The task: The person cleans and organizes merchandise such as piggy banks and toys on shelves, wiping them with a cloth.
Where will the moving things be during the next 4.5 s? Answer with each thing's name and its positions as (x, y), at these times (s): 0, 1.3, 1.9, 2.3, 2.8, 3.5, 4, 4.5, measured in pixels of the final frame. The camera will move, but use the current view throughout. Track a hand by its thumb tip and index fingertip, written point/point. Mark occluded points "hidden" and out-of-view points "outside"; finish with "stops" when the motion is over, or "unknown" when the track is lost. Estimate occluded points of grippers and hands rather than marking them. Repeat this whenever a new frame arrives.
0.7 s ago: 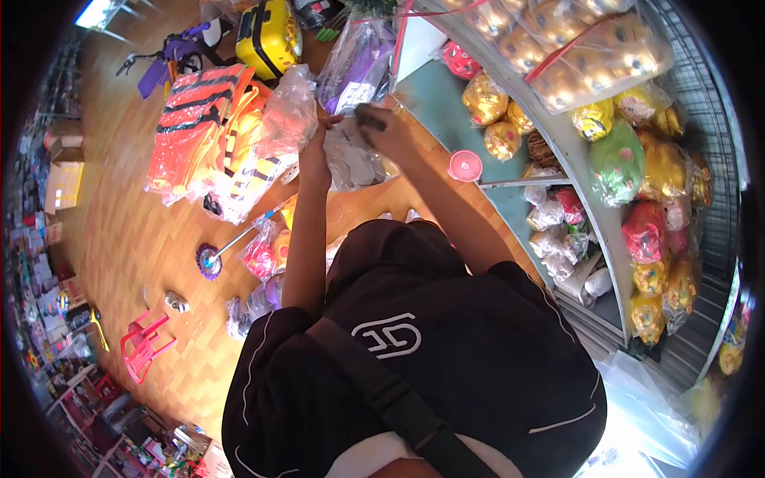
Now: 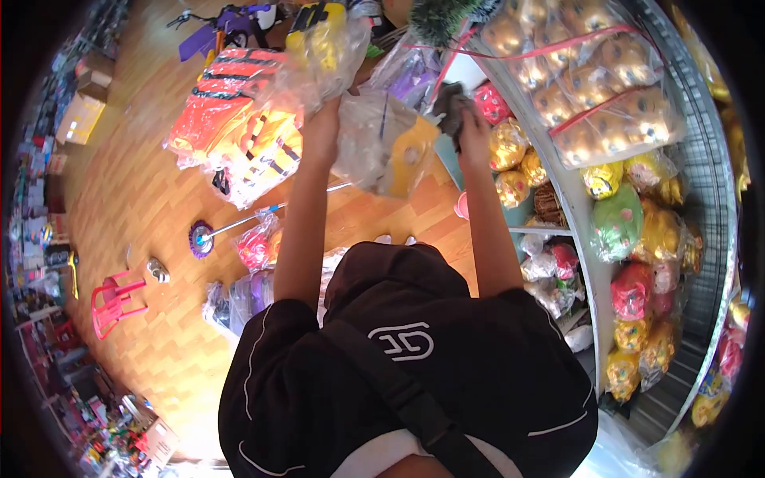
clear plastic bag of cups and lids: (374, 141) (398, 116) (375, 149) (360, 207) (384, 232) (337, 314) (336, 288) (283, 310)
dark wiping cloth: (449, 109) (387, 174) (397, 197) (391, 191) (397, 231) (402, 266) (423, 263) (386, 230)
left hand: (348, 88)/(354, 83) (358, 132)/(368, 117) (347, 169)/(344, 153) (356, 187)/(339, 167) (371, 215)/(347, 204) (332, 318)/(332, 316) (342, 291)/(349, 297) (279, 315)/(290, 316)
right hand: (451, 112)/(443, 100) (405, 140)/(384, 129) (422, 159)/(395, 162) (390, 167)/(384, 157) (366, 219)/(357, 212) (385, 261)/(384, 263) (413, 250)/(413, 256) (369, 217)/(372, 225)

